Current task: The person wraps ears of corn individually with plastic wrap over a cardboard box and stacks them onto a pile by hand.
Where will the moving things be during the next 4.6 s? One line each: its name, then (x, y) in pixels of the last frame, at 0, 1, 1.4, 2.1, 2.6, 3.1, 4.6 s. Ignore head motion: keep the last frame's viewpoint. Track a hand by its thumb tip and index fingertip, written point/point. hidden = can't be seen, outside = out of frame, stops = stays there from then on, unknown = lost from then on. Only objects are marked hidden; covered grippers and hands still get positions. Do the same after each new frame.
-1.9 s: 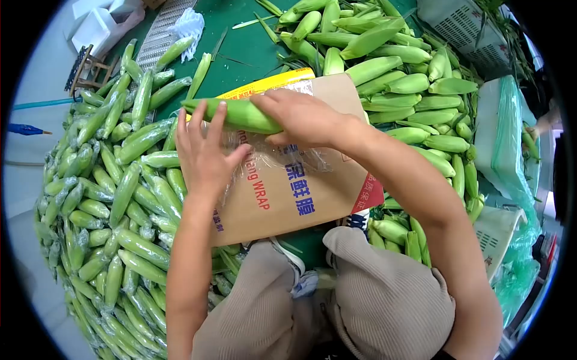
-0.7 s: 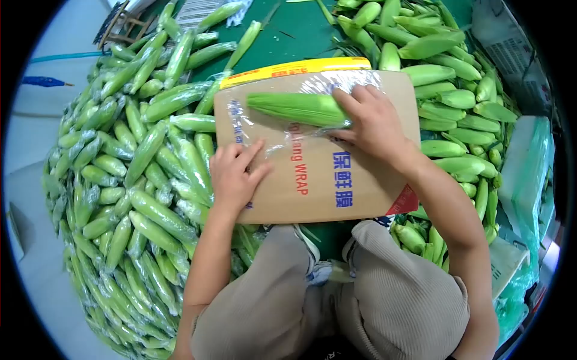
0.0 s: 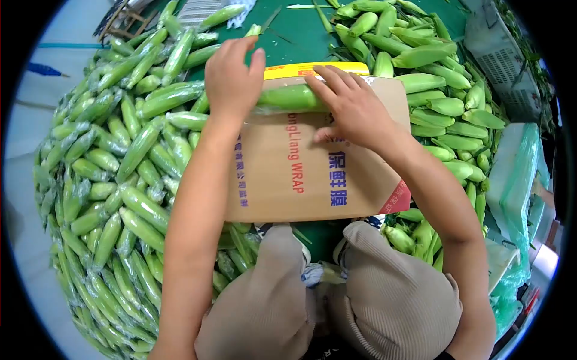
green ear of corn: (284, 98) (324, 254) (257, 224) (149, 82) (191, 55) hidden hidden
green ear of corn: hidden (424, 151) (424, 151) (418, 147) (333, 119) (336, 118) (301, 97)
clear plastic wrap: (288, 109) (312, 119) (312, 119) (312, 119) (312, 119) (317, 128) (325, 89)
left hand: (267, 62)/(260, 42) (293, 273)/(316, 244) (139, 183)/(160, 155) (154, 90)/(140, 88) (309, 167)/(318, 144) (303, 142)/(315, 105) (299, 105)/(312, 78)
right hand: (317, 124)/(313, 77) (332, 253)/(315, 208) (308, 230)/(302, 176) (401, 162)/(415, 162) (353, 139)/(341, 103) (382, 156)/(377, 147) (309, 118)/(301, 77)

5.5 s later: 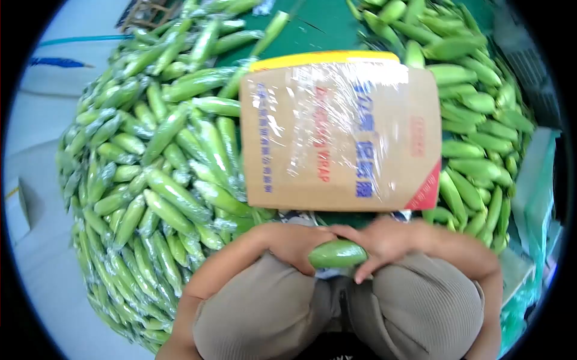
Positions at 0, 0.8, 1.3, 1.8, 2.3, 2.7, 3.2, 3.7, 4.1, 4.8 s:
green ear of corn: (335, 254) (173, 46) hidden hidden hidden hidden hidden hidden hidden hidden
green ear of corn: (462, 149) (462, 149) (473, 141) (337, 119) (346, 119) (317, 118) (322, 156) (317, 82) (347, 136) (325, 245)
clear plastic wrap: (326, 121) (326, 121) (335, 107) (352, 86) (352, 111) (327, 106) (328, 121) (340, 71) (344, 104) (355, 95)
left hand: (311, 270)/(338, 251) (181, 64)/(167, 57) (326, 164)/(330, 138) (325, 138)/(331, 95) (315, 137)/(322, 99) (296, 161)/(264, 109) (276, 165)/(268, 146) (308, 47)/(299, 27) (323, 148)/(331, 124) (295, 255)/(326, 221)
right hand: (354, 274)/(344, 242) (464, 136)/(469, 124) (467, 156)/(478, 137) (333, 135)/(328, 96) (426, 157)/(429, 148) (347, 134)/(346, 98) (351, 175)/(340, 137) (340, 105)/(338, 62) (333, 108)/(327, 80) (354, 266)/(348, 239)

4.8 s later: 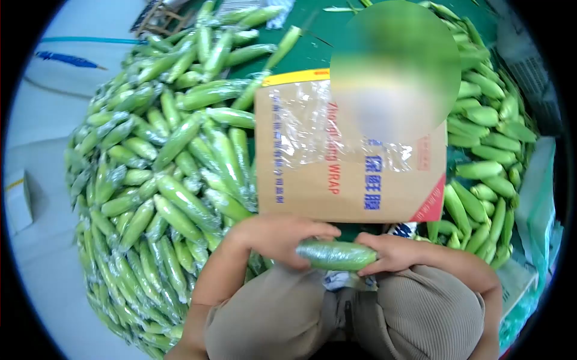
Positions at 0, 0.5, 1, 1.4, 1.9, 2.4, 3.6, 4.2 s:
green ear of corn: (334, 255) (254, 117) hidden hidden hidden hidden hidden hidden
green ear of corn: (478, 170) (478, 170) (472, 171) (373, 120) (359, 122) (358, 125) (330, 112) (370, 170)
clear plastic wrap: (320, 126) (320, 126) (320, 126) (320, 126) (362, 115) (355, 116) (343, 97) (338, 120)
left hand: (305, 263)/(336, 231) (244, 108)/(263, 100) (281, 128)/(279, 104) (332, 156)/(330, 133) (337, 143)/(349, 106) (334, 144)/(346, 107) (312, 83)/(299, 65) (349, 188)/(356, 161)
right hand: (361, 276)/(355, 250) (341, 177)/(354, 113) (479, 176)/(477, 158) (392, 150)/(391, 108) (415, 162)/(402, 147) (415, 159)/(406, 150) (355, 135)/(357, 94) (334, 140)/(316, 111)

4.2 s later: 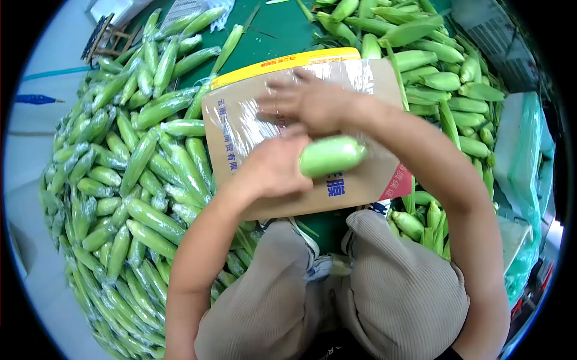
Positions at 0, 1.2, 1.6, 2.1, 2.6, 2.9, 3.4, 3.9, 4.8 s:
green ear of corn: (325, 157) (131, 80) hidden hidden hidden hidden hidden hidden hidden
green ear of corn: (449, 126) (449, 126) (451, 124) (316, 122) (319, 129) (292, 123) (307, 168) (293, 92) (282, 226)
clear plastic wrap: (279, 112) (315, 101) (315, 101) (315, 101) (313, 105) (295, 102) (301, 116) (332, 73) (290, 108)
left hand: (306, 179)/(310, 149) (146, 107)/(148, 100) (253, 137)/(247, 117) (294, 143)/(301, 102) (302, 154)/(308, 112) (283, 168)/(256, 122) (270, 176)/(262, 159) (278, 110)/(294, 68) (256, 251)/(267, 201)
right hand: (284, 132)/(261, 107) (341, 143)/(341, 103) (448, 143)/(464, 137) (337, 146)/(327, 99) (381, 133)/(375, 123) (324, 140)/(327, 102) (326, 181)/(317, 146) (297, 114)/(296, 82) (320, 244)/(314, 214)

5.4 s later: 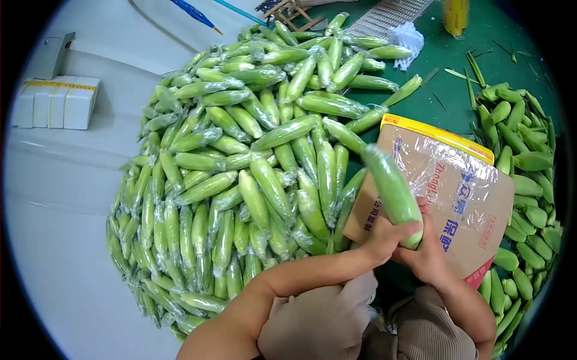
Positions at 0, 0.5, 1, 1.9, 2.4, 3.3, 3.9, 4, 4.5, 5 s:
green ear of corn: (393, 193) (206, 107) hidden hidden hidden hidden hidden hidden hidden hidden
green ear of corn: hidden hidden hidden (465, 181) (459, 191) (442, 197) (455, 230) (445, 248) (398, 281) (220, 112)
clear plastic wrap: (442, 175) (442, 175) (442, 175) (451, 190) (435, 155) (450, 168) (439, 179) (438, 190) (438, 182) (438, 182)
left hand: (420, 222)/(418, 200) (306, 139)/(297, 133) (420, 238)/(433, 219) (443, 192)/(464, 167) (449, 213)/(465, 178) (447, 165)/(445, 136) (430, 231)/(444, 213) (418, 251)/(430, 235) (379, 283)/(407, 262) (230, 116)/(239, 113)
right hand: (391, 252)/(411, 207) (503, 275)/(513, 269) (474, 307)/(492, 300) (479, 237)/(486, 211) (467, 205)/(474, 178) (447, 220)/(469, 182) (442, 194)/(442, 162) (435, 196)/(436, 166) (404, 317)/(408, 291) (424, 272)/(442, 224)

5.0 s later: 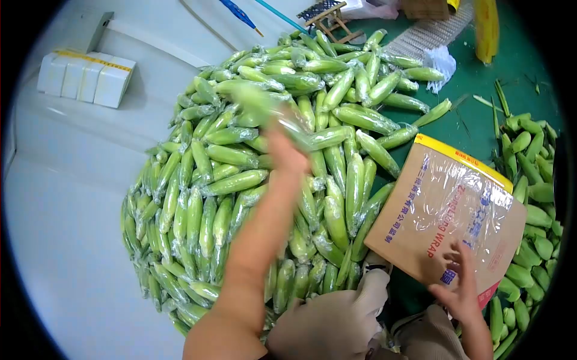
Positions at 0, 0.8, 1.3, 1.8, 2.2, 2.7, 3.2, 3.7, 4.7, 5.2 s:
green ear of corn: hidden hidden (510, 257) (486, 207) (479, 221) (469, 200) (460, 221) (471, 233) (422, 200) hidden
clear plastic wrap: (460, 198) (460, 198) (460, 198) (468, 218) (481, 215) (458, 204) (466, 195) (472, 197) (463, 194) (463, 194)
left hand: (276, 115)/(284, 114) (435, 268)/(449, 242) (450, 252)/(463, 231) (465, 210)/(481, 188) (457, 225)/(476, 201) (424, 208)/(423, 201) (454, 210)/(451, 185) (455, 222)/(471, 209) (443, 241)/(440, 210) (228, 107)/(227, 111)
right hand: (436, 286)/(458, 241) (461, 351)/(477, 350) (492, 272)/(520, 245) (483, 276)/(489, 257) (507, 258)/(510, 250) (482, 233)/(493, 215) (469, 237)/(488, 206) (471, 224)/(475, 213) (412, 260)/(443, 214) (512, 296)/(521, 286)

